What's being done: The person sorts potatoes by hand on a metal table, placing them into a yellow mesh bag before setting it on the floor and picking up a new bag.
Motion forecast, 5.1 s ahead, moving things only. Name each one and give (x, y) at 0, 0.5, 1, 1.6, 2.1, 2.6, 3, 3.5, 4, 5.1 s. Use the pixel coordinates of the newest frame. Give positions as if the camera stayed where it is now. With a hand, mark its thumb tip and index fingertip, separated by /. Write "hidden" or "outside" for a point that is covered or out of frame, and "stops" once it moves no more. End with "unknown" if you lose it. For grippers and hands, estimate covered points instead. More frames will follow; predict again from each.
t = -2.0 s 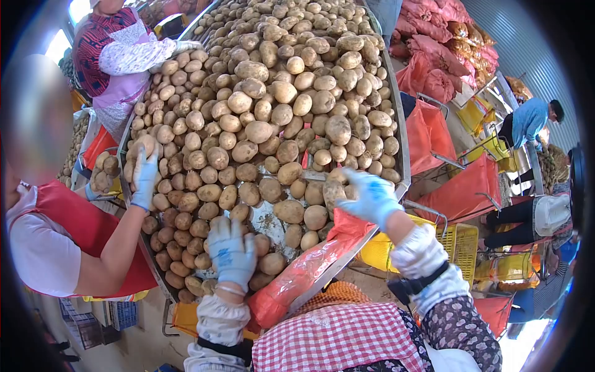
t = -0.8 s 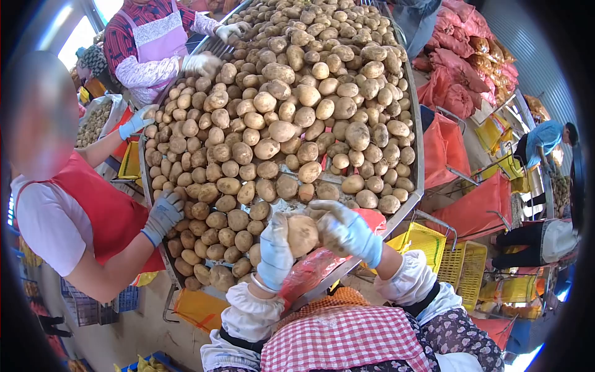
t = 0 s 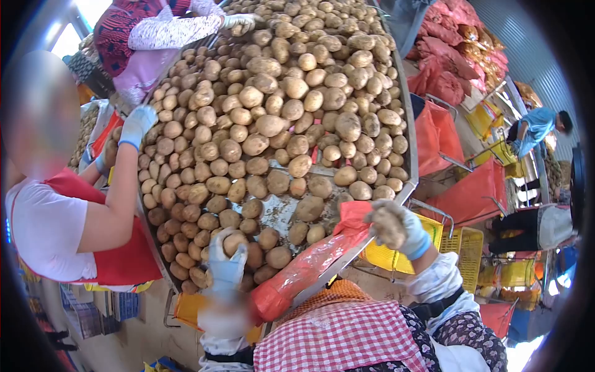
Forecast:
large round potato: (310, 208) (307, 209) (304, 210) (335, 209) (342, 214) (423, 234) hidden hidden hidden hidden
handful of small potatoes: hidden hidden hidden hidden hidden hidden hidden hidden (274, 246) (287, 221)
left hand: (239, 245)/(233, 231) (317, 225)/(309, 199) (294, 212)/(298, 198) (316, 206)/(314, 190) (356, 217)/(339, 191) (217, 240)/(199, 224) (218, 246)/(199, 228) (212, 264)/(188, 243) (212, 257)/(198, 237) (230, 263)/(222, 257)
right hand: (393, 206)/(376, 206) (354, 229)/(348, 213) (305, 230)/(302, 181) (340, 199)/(331, 191) (349, 195)/(329, 194) (428, 208)/(425, 200) (239, 211)/(220, 199) (278, 215)/(279, 209) (278, 251)/(273, 241) (280, 221)/(274, 202)

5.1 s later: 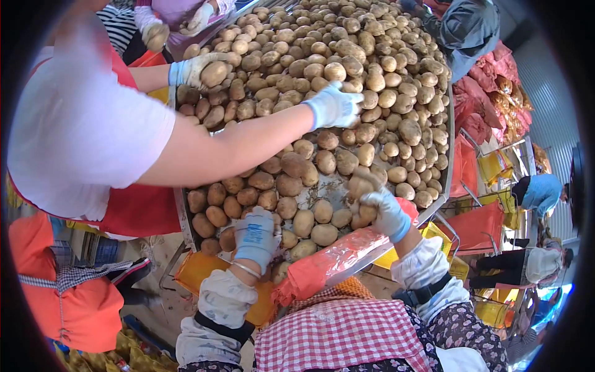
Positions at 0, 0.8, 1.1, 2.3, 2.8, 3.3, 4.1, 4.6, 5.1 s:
handful of small potatoes: (363, 195) (420, 217) (425, 212) (487, 176) hidden hidden hidden hidden hidden
handful of round potatoes: hidden hidden hidden hidden hidden hidden (352, 142) (385, 166) (389, 143)
left hand: (274, 228)/(266, 219) (366, 223)/(368, 207) (370, 208)/(369, 189) (305, 226)/(288, 207) (311, 231)/(294, 199) (299, 232)/(285, 202) (318, 153)/(312, 137) (303, 173)/(297, 150) (342, 188)/(339, 160)
right hand: (362, 193)/(351, 175) (449, 200)/(419, 198) (449, 199)/(421, 193) (494, 180)/(490, 178) (390, 181)/(385, 158) (340, 200)/(344, 175) (354, 144)/(349, 136) (389, 150)/(378, 139) (393, 143)/(390, 138)

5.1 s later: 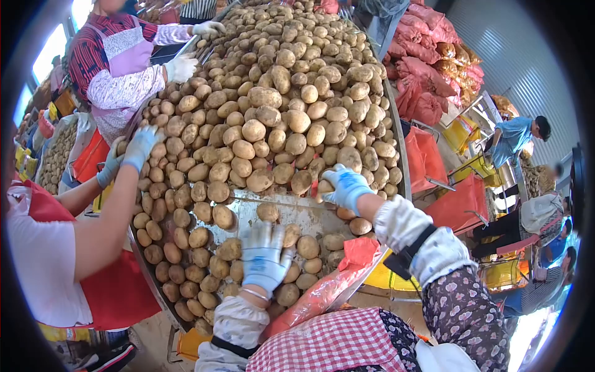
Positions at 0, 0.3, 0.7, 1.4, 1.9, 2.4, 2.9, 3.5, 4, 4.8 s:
handful of round potatoes: (326, 186) (363, 210) (424, 230) hidden hidden hidden hidden hidden hidden hidden
handful of tan potatoes: hidden hidden hidden hidden hidden hidden hidden (278, 282) (303, 261) (351, 248)
left hand: (287, 252)/(277, 227) (287, 242)/(274, 218) (322, 270)/(319, 250) (290, 252)/(275, 226) (266, 281)/(240, 262) (297, 324)/(278, 311) (288, 311)/(275, 294) (247, 319)/(226, 302) (252, 293)/(232, 278) (275, 299)/(259, 275)
right hand: (330, 186)/(327, 179) (379, 184)/(352, 193) (438, 211)/(420, 216) (385, 173)/(388, 151) (358, 210)/(357, 186) (353, 274)/(342, 262) (363, 262)/(359, 251) (273, 277)/(263, 279) (298, 256)/(289, 250) (363, 222)/(335, 246)

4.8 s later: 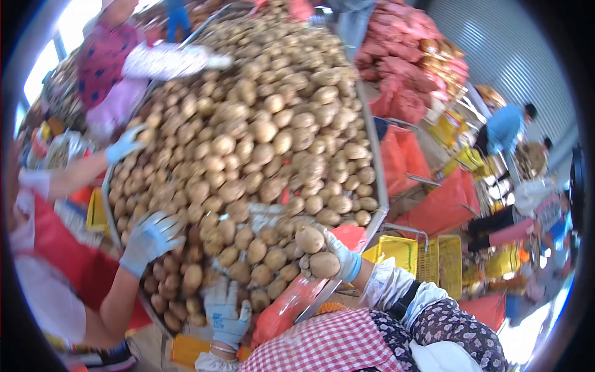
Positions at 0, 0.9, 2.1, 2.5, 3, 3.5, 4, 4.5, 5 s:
handful of tan potatoes: (316, 251) (426, 152) hidden hidden hidden hidden hidden hidden hidden
brown potato: hidden hidden (340, 257) (405, 250) hidden hidden hidden hidden hidden
handful of dirty potatoes: hidden hidden hidden hidden hidden hidden hidden (225, 286) (233, 265)
left hand: (249, 304)/(231, 281) (251, 278)/(234, 260) (323, 232)/(331, 229) (205, 273)/(192, 265) (192, 307)/(168, 298) (206, 336)/(191, 324) (192, 301)/(177, 289) (210, 291)/(197, 276) (188, 283)/(172, 272)
right hand: (328, 225)/(299, 250) (438, 140)/(424, 140) (341, 243)/(324, 247) (399, 221)/(395, 219) (258, 296)/(240, 279) (232, 311)/(215, 293) (215, 277)/(202, 267) (217, 278)/(211, 270) (237, 276)/(228, 253)

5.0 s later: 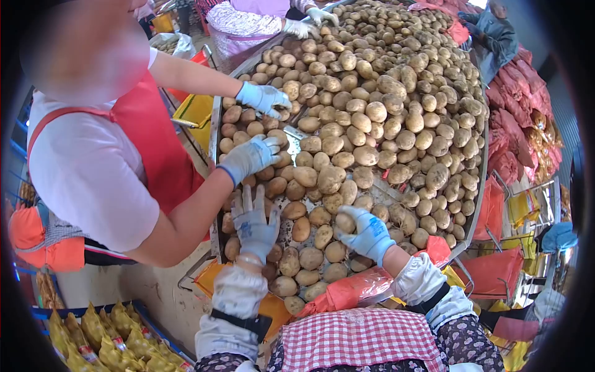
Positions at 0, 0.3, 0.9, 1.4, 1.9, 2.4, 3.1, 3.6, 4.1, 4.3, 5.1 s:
handful of dirty potatoes: (345, 223) (359, 211) (365, 215) (390, 237) (387, 243) (384, 231) (377, 233) (414, 242) (472, 260) (479, 261) hidden
left hand: (283, 218)/(270, 200) (307, 238)/(303, 218) (286, 223)/(279, 206) (266, 197)/(260, 191) (307, 180)/(293, 179) (277, 204)/(271, 184) (305, 180)/(325, 185) (337, 253)/(335, 223) (340, 231)/(330, 206) (339, 230)/(329, 207) (310, 209)/(300, 193)
right hand: (342, 235)/(345, 210) (354, 225)/(360, 205) (358, 223)/(364, 203) (391, 220)/(380, 217) (397, 220)/(374, 223) (408, 209)/(379, 211) (395, 209)/(370, 212) (436, 223)/(405, 219) (487, 254)/(476, 244) (492, 257)/(483, 247) (421, 220)/(419, 196)

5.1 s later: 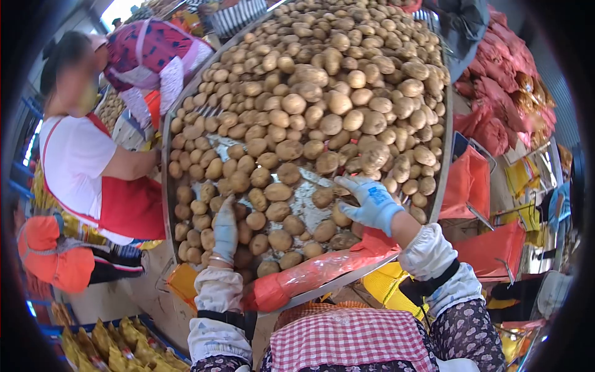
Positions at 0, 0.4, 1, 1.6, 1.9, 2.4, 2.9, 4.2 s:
left hand: (230, 209)/(224, 196) (183, 259)/(171, 247) (204, 280)/(191, 260) (217, 276)/(205, 254) (225, 253)/(214, 231) (244, 213)/(224, 186) (235, 202)/(220, 180) (239, 159)/(225, 138)
right hand: (343, 208)/(340, 182) (292, 246)/(294, 231) (265, 270)/(266, 256) (240, 291)/(235, 279) (254, 236)/(251, 212) (271, 239)/(270, 215) (255, 235)/(252, 211) (288, 159)/(291, 136)

